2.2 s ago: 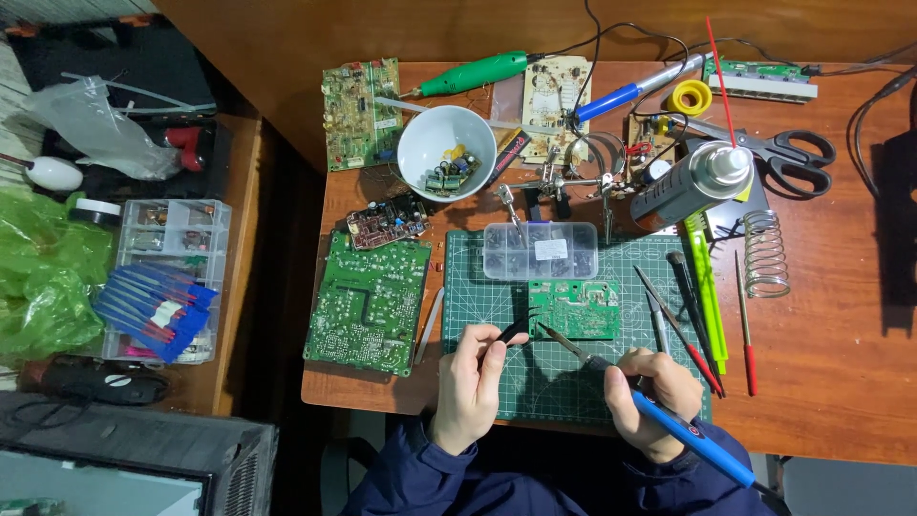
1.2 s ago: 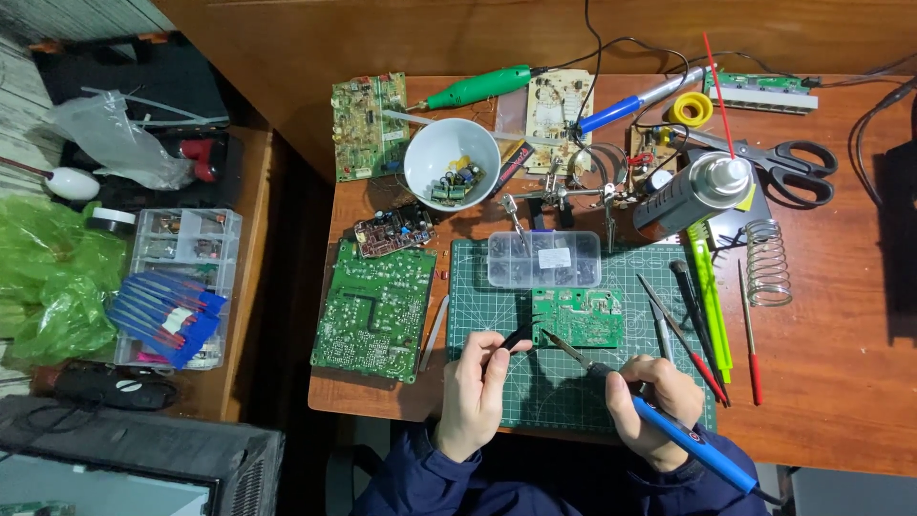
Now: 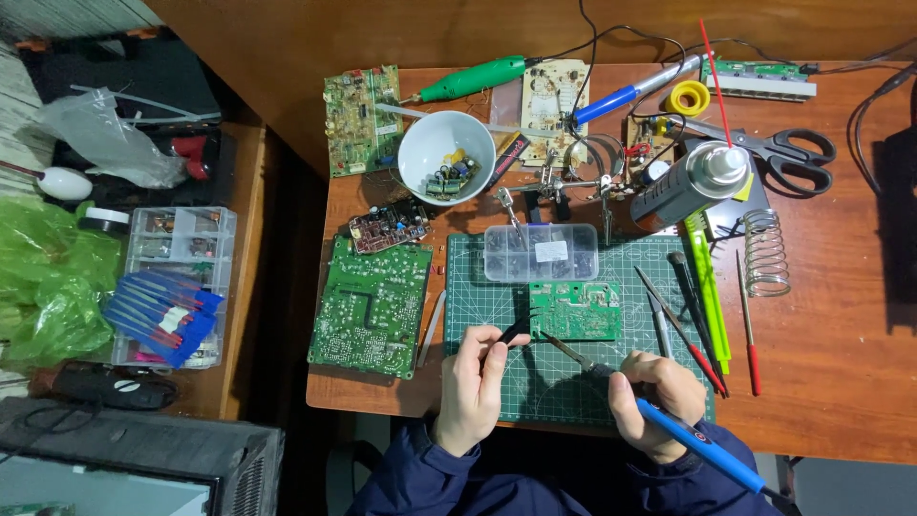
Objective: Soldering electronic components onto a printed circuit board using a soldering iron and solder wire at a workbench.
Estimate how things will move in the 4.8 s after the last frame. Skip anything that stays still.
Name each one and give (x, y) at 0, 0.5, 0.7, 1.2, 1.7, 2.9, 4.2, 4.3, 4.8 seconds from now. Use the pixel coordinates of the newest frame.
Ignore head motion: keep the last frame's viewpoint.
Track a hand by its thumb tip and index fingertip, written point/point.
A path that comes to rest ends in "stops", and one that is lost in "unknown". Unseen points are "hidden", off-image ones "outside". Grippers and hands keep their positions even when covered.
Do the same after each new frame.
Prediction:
right hand: (616, 371)/(627, 387) (610, 375)/(625, 392) (611, 374)/(622, 390) (611, 370)/(623, 382) (612, 368)/(623, 384) (596, 376)/(621, 397) (594, 378)/(621, 398) (603, 379)/(620, 398) (607, 374)/(628, 397)

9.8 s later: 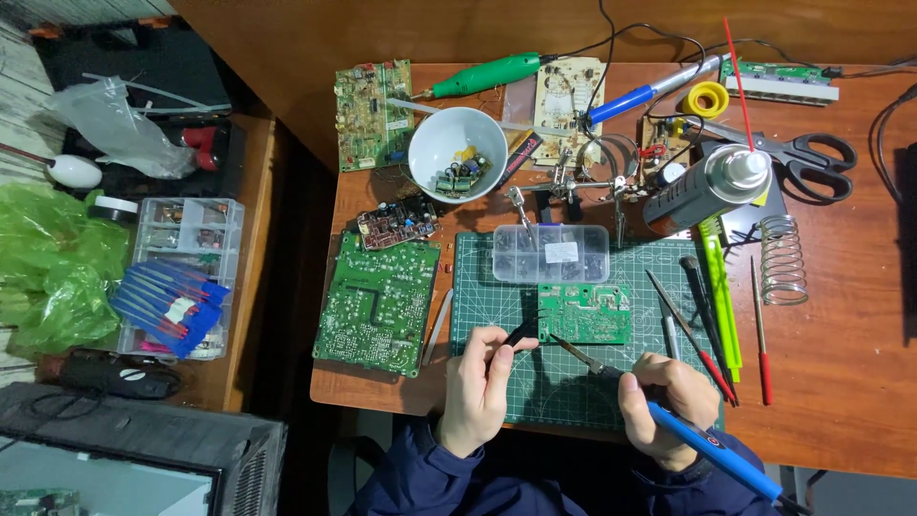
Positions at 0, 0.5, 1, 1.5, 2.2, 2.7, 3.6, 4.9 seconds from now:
blue-handled soldering iron: (668, 420) (666, 415) (666, 425) (656, 425) (660, 430) (656, 426) (650, 430) (658, 435)

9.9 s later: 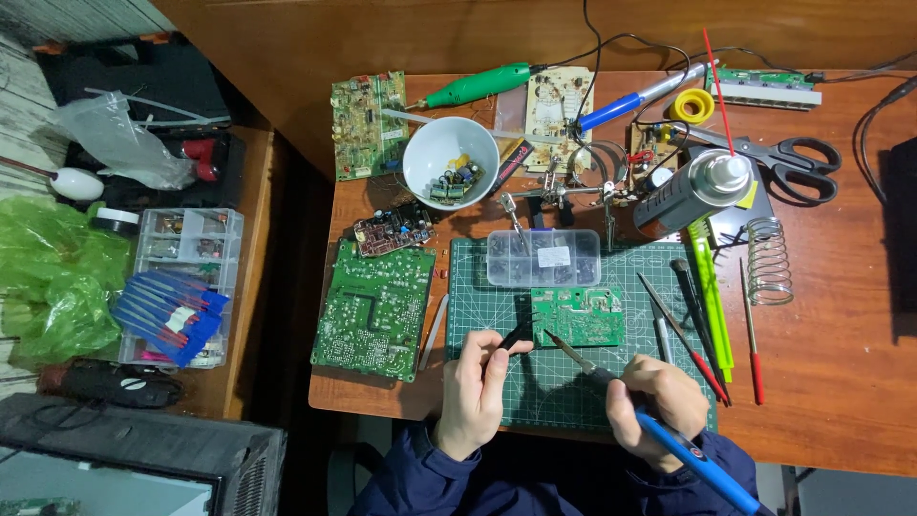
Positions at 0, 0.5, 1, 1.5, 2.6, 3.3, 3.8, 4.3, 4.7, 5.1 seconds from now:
blue-handled soldering iron: (653, 427) (737, 437) (733, 438) (724, 436) (679, 425) (660, 417) (654, 415) stops
black tweezers: (510, 340) (533, 377) (603, 372) (613, 380) (507, 353) stops
left hand: (501, 351)/(503, 352) (543, 383)/(541, 370) (600, 375)/(597, 374) (614, 384)/(606, 378) (505, 361)/(506, 351) (494, 359)/(504, 352) (482, 354)/(503, 354) (474, 351)/(503, 353) (491, 357)/(498, 351) (495, 357)/(499, 348)
right hand: (612, 379)/(624, 395) (736, 408)/(748, 416) (727, 405)/(728, 413) (711, 401)/(710, 410) (655, 386)/(658, 392) (627, 374)/(631, 389) (619, 372)/(627, 388) stops

